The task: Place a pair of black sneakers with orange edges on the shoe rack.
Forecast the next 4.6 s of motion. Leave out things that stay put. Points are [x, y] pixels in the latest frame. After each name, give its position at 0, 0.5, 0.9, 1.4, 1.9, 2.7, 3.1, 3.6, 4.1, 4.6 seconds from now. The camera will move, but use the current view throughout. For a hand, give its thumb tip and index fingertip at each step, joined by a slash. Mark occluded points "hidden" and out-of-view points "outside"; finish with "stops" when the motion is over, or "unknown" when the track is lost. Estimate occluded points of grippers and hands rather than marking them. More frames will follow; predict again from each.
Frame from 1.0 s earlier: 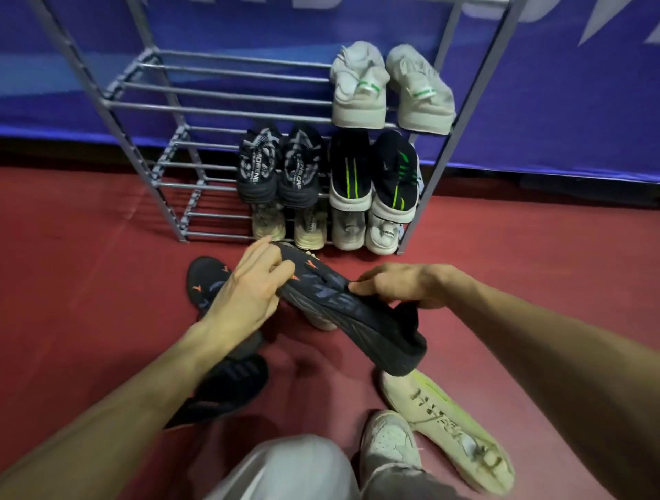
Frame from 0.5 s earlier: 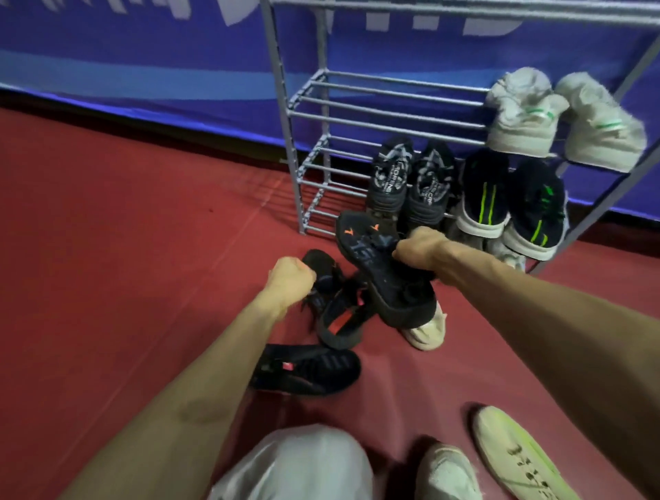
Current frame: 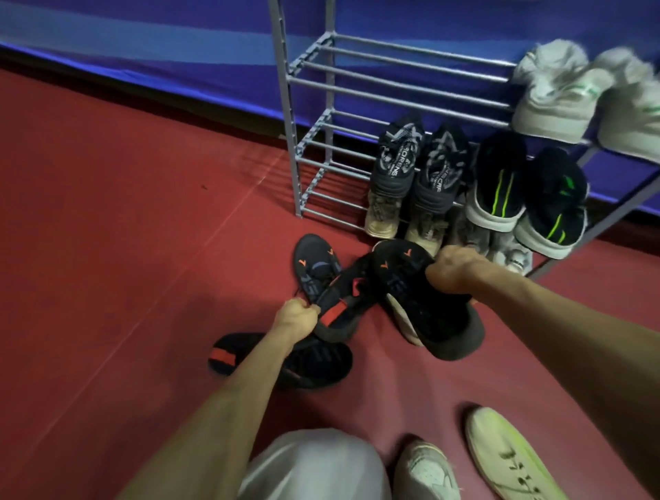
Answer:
black sneaker with orange V marks: [425, 301] [444, 296] [439, 293] [398, 209] [479, 98] [499, 60] [479, 73] [479, 92] stops
black sneaker with orange V marks: [317, 271] [327, 281] [331, 279] [334, 172] [386, 68] [428, 68] [422, 71] stops
black sneaker with orange heel tab: [349, 299] [395, 319] [395, 319] [395, 319] [395, 319] [395, 319] [395, 319] [395, 319] [390, 310] [240, 292]
left hand: [317, 310]/[314, 320] [333, 300]/[324, 308] [319, 281]/[315, 284] [297, 200]/[296, 214] [349, 63]/[345, 76] [408, 53]/[394, 75] [404, 105]/[390, 102] [395, 353]/[389, 363] [370, 323]/[370, 340] [217, 323]/[214, 333]
right hand: [428, 262]/[446, 260] [462, 266]/[476, 262] [454, 266]/[467, 256] [419, 187]/[434, 186] [529, 81]/[545, 92] [450, 98]/[472, 59] [462, 106]/[502, 61] [512, 272]/[519, 245] [471, 326]/[480, 347] [333, 373]/[339, 372]

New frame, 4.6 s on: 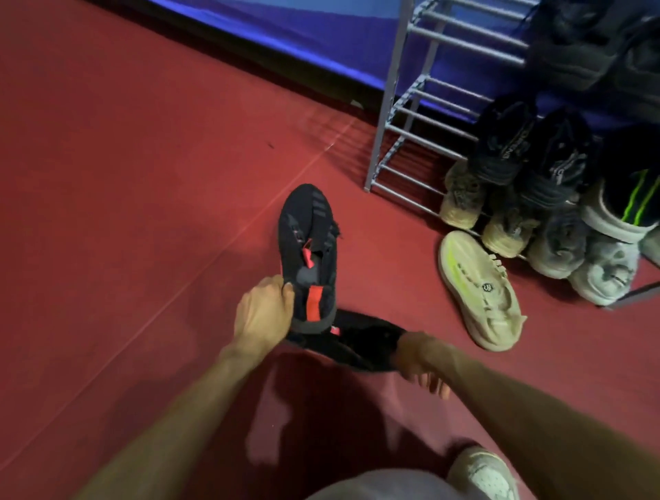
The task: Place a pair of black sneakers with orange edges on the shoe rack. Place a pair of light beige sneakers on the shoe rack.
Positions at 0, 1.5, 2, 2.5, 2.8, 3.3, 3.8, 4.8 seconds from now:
black sneaker with orange heel tab: [308, 258] [385, 226] outside outside outside outside hidden hidden
black sneaker with orange heel tab: [351, 340] [429, 289] [652, 92] outside outside outside hidden hidden
light beige sneaker with tongue badge: [481, 290] [481, 290] [481, 290] [481, 290] [481, 290] [481, 290] [481, 290] [496, 310]
light beige laced sneaker: outside outside outside outside outside outside outside [571, 433]
left hand: [286, 285]/[280, 295] [351, 239]/[343, 254] outside/[458, 44] outside outside outside [596, 265]/[582, 284] [480, 314]/[466, 322]
right hand: [398, 359]/[401, 358] [458, 315]/[460, 327] outside unknown

